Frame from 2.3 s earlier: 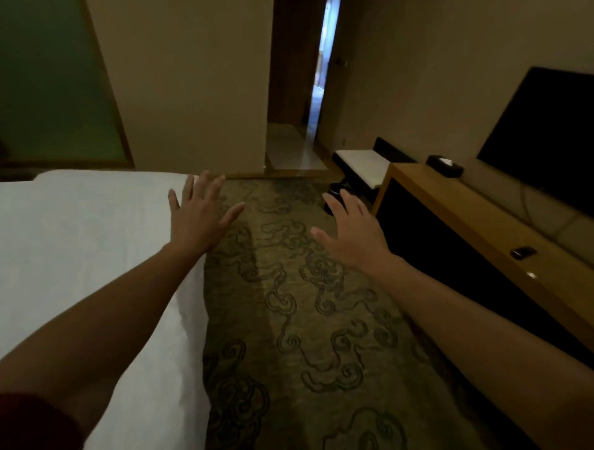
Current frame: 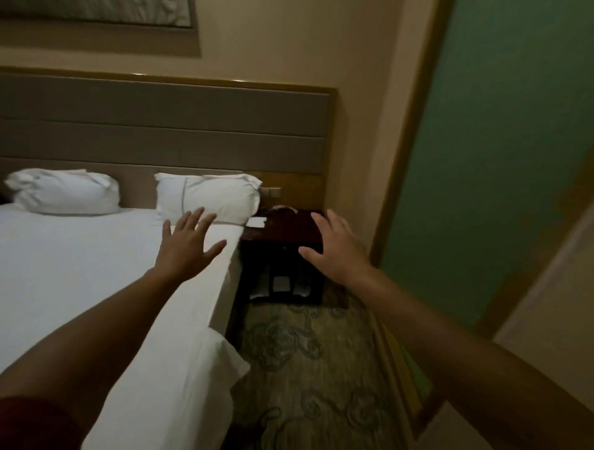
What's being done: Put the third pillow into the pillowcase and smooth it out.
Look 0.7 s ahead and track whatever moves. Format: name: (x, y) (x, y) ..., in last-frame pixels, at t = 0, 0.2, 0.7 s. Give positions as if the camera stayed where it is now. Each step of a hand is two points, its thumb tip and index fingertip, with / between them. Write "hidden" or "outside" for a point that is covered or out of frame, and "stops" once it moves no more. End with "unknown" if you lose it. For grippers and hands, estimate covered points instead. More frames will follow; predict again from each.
left hand: (223, 240)/(213, 215) (208, 196)/(191, 178) (212, 154)/(198, 143)
right hand: (300, 244)/(314, 209) (279, 196)/(284, 168) (247, 158)/(251, 141)

